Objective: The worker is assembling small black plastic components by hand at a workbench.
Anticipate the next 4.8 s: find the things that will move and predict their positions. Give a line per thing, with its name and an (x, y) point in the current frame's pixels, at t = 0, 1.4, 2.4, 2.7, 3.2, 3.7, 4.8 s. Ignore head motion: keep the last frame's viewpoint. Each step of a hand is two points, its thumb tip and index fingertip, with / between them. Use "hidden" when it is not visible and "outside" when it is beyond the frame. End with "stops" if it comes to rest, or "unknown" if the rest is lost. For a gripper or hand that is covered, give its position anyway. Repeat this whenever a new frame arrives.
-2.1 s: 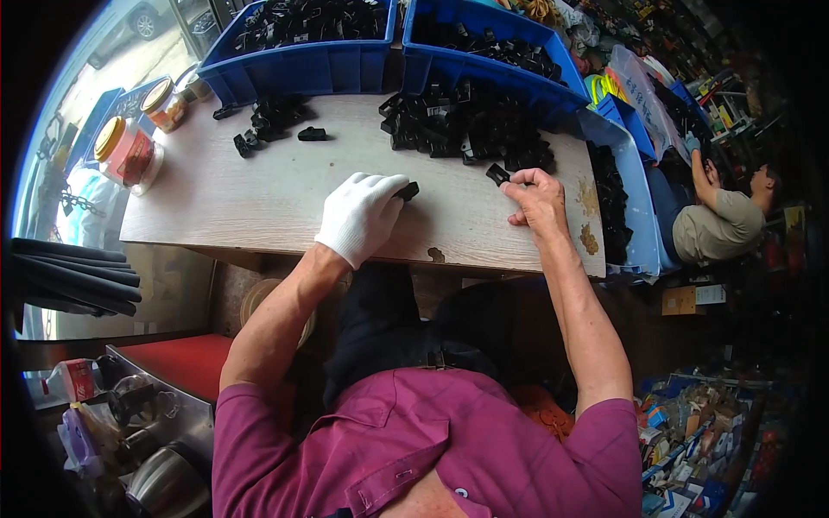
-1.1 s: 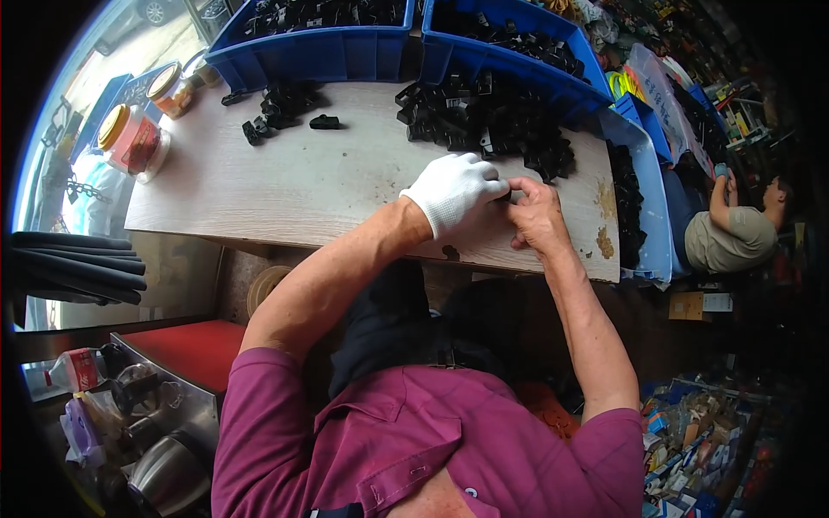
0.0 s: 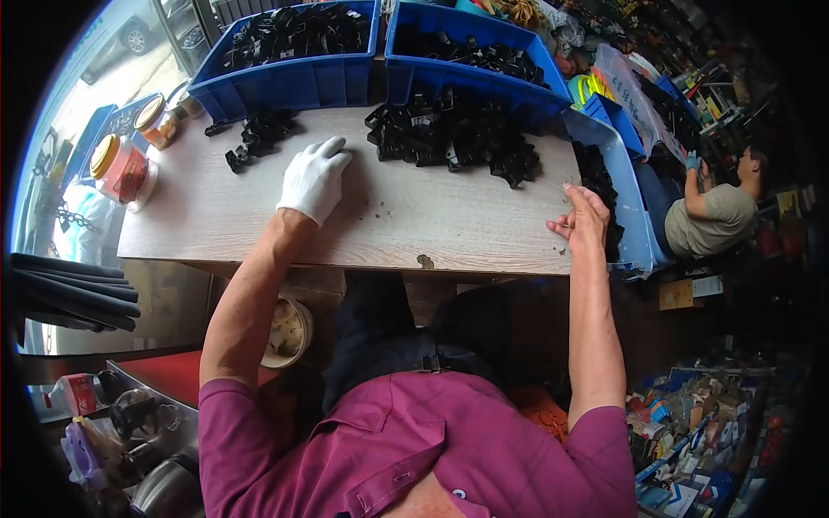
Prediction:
small black plastic insert: hidden (368, 161) (436, 189) (458, 197) hidden hidden hidden
black rectangular plastic housing: hidden (488, 188) (467, 184) (466, 197) (483, 201) (477, 199) hidden
left hand: (334, 163)/(345, 153) (354, 178)/(372, 167) (426, 197)/(432, 178) (444, 196)/(457, 181) (457, 209)/(476, 194) (381, 169)/(393, 147) (261, 177)/(268, 160)
right hand: (565, 183)/(568, 187) (497, 189)/(502, 192) (470, 201)/(475, 185) (463, 210)/(466, 196) (476, 212)/(471, 198) (479, 210)/(482, 201) (518, 178)/(529, 163)

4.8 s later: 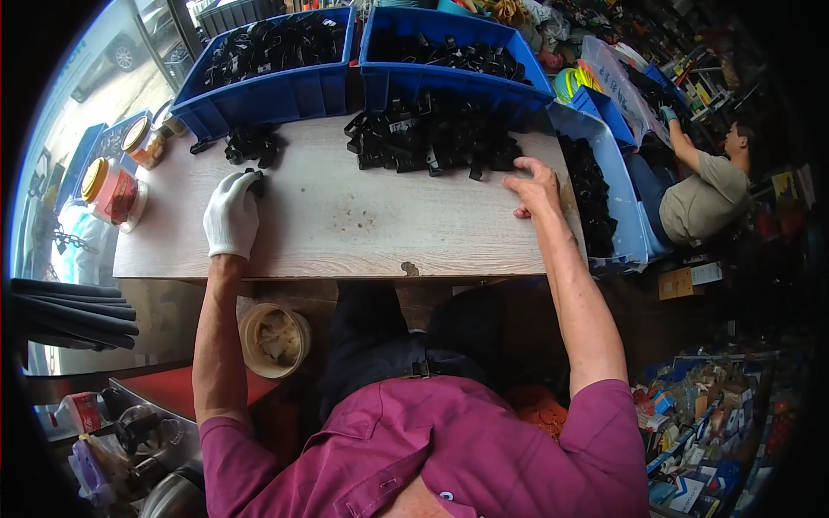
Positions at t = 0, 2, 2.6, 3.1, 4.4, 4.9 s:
black rectangular plastic housing: hidden (504, 196) (477, 211) (466, 203) (448, 208) (440, 212)
small black plastic insert: (255, 183) (249, 182) (249, 182) (249, 182) (257, 170) (341, 191)
left hand: (247, 191)/(253, 174) (304, 201)/(302, 183) (464, 209)/(469, 197) (451, 199)/(450, 197) (251, 184)/(252, 169) (335, 199)/(332, 175)
right hand: (504, 178)/(515, 161) (508, 192)/(520, 206) (476, 201)/(482, 218) (462, 210)/(466, 199) (448, 216)/(459, 211) (442, 221)/(453, 213)

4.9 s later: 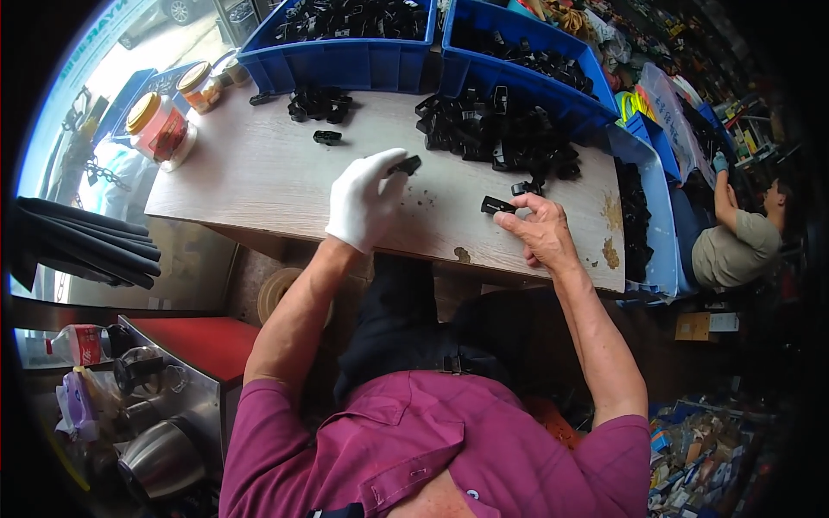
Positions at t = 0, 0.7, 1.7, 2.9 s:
small black plastic insert: (328, 137) (328, 137) (328, 137) (372, 158)
left hand: (398, 172)/(401, 148) (494, 210)/(510, 202) (485, 226)/(505, 209) (361, 170)/(370, 146)
right hand: (499, 215)/(508, 210) (507, 224)/(507, 213) (509, 226)/(503, 209) (565, 197)/(573, 188)

